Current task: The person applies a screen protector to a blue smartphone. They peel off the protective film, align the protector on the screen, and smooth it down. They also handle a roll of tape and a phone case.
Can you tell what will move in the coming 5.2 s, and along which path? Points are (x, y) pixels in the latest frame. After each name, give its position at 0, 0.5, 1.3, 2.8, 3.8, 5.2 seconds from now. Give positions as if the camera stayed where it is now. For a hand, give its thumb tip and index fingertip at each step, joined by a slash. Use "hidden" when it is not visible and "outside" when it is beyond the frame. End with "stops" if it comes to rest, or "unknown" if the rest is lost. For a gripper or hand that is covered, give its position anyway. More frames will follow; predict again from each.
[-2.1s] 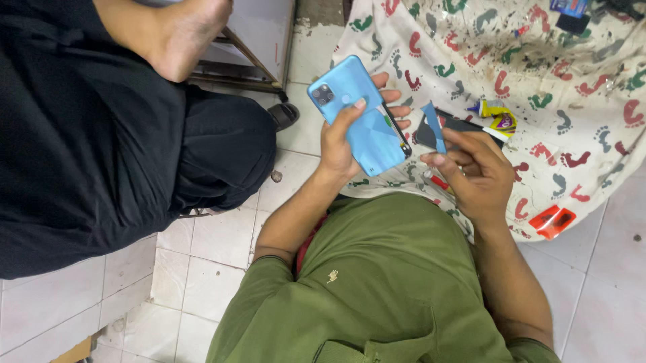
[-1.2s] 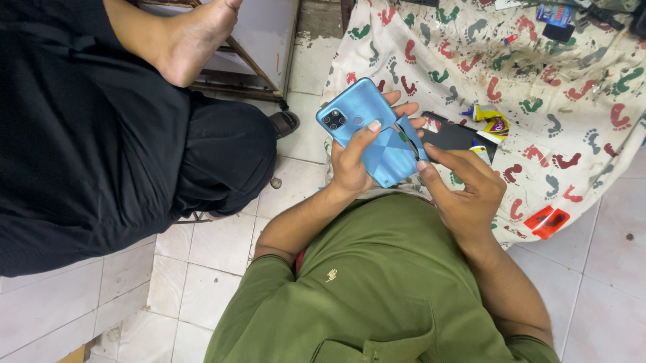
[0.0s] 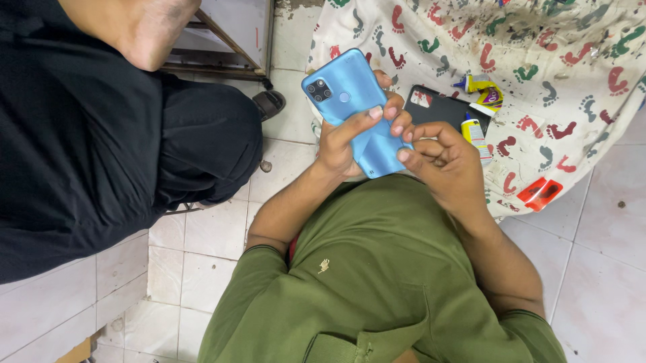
blue smartphone: (357, 113) (354, 112) (356, 109) (386, 117) (377, 129) (371, 101)
left hand: (375, 114)/(387, 84) (359, 112)/(368, 77) (364, 112)/(377, 79) (406, 138)/(420, 119) (386, 148)/(401, 115) (337, 117)/(401, 60)
right hand: (403, 156)/(408, 138) (388, 174)/(393, 149) (405, 164)/(401, 155) (414, 156)/(417, 141) (402, 178)/(405, 143) (421, 151)/(412, 130)

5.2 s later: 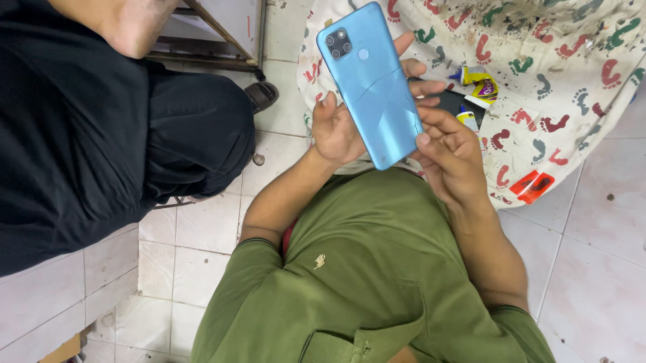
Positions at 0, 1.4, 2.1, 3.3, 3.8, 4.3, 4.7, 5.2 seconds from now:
blue smartphone: (370, 86) (402, 117) (410, 145) (367, 85) (378, 83) (378, 87) (393, 100) (450, 141)
clear printed screen film: hidden (402, 119) (408, 148) outside outside outside outside hidden
left hand: (335, 102)/(403, 41) (353, 83)/(429, 87) (372, 130)/(426, 142) (326, 53)/(384, 44) (338, 49)/(396, 45) (338, 53)/(399, 48) (353, 63)/(422, 60) (414, 114)/(429, 136)
right hand: (421, 139)/(412, 117) (429, 144)/(435, 135) (449, 131)/(465, 102) outside outside outside outside (471, 149)/(516, 105)

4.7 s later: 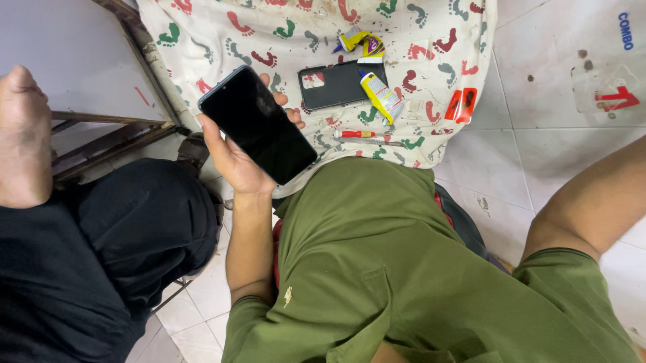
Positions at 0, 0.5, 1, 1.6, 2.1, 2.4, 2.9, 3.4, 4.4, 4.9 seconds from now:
blue smartphone: (257, 125) (328, 133) (315, 133) (241, 133) (235, 126) (218, 129) (227, 136) (234, 157) (217, 124) (222, 124)
left hand: (197, 118)/(261, 77) (289, 123)/(324, 128) (315, 162)/(298, 114) (240, 141)/(235, 127) (234, 134)/(226, 121) (215, 136)/(205, 122) (229, 135)/(218, 119) (244, 153)/(233, 142) (205, 133)/(198, 118) (188, 136)/(185, 119)
right hand: (578, 46)/outside (334, 141)/(348, 81) (321, 136)/(328, 120) unknown

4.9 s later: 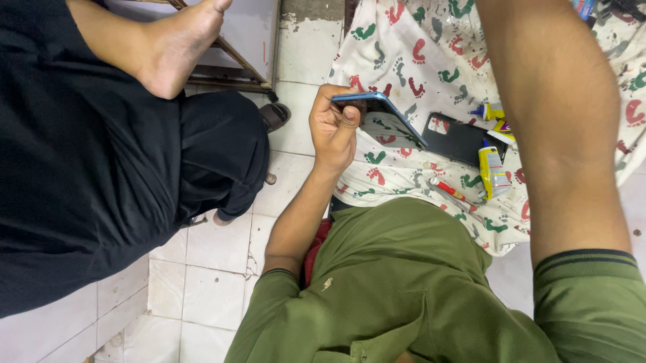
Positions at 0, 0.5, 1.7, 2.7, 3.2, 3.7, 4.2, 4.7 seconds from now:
blue smartphone: (382, 119) (410, 142) (467, 154) (490, 182) (473, 161) (478, 126) (485, 132) (448, 171)
left hand: (352, 113)/(350, 97) (403, 165)/(406, 157) (446, 144)/(461, 127) (452, 165)/(470, 158) (449, 156)/(463, 145) (456, 155)/(460, 132) (466, 179)/(477, 157) (456, 186)/(480, 159)

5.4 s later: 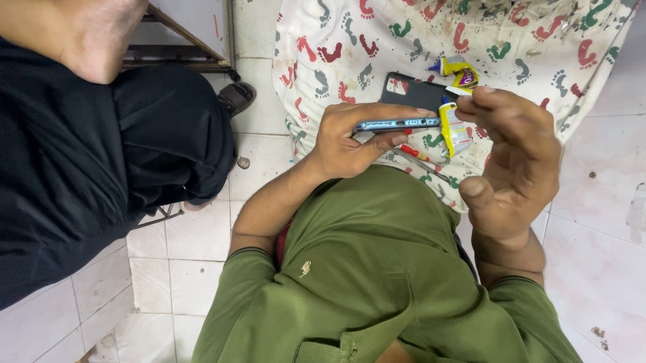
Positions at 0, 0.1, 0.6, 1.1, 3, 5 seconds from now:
blue smartphone: (397, 125) (399, 125) (394, 133) (397, 153) (315, 79) (336, 112)
left hand: (403, 134)/(412, 111) (403, 134)/(412, 112) (405, 141)/(410, 120) (386, 152)/(409, 137) (321, 46)/outside (339, 76)/(357, 47)
right hand: (466, 171)/(519, 109) (475, 172)/(465, 122) (415, 142)/(431, 122) (445, 150)/(511, 112) outside unknown

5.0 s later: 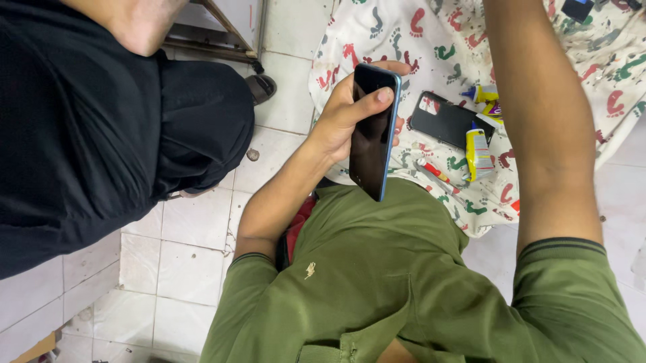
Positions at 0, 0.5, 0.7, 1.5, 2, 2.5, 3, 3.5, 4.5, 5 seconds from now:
blue smartphone: (374, 131) (358, 120) (358, 115) (351, 90) (375, 116) (360, 123) (366, 137) (347, 115) (337, 92) (318, 74)
left hand: (387, 98)/(403, 72) (362, 75)/(368, 63) (359, 68)/(364, 64) (324, 62)/(318, 59) (362, 114)/(338, 86) (375, 124)/(338, 89) (382, 146)/(339, 100) (350, 101)/(331, 57) (322, 60)/(314, 51) (282, 45)/(288, 38)

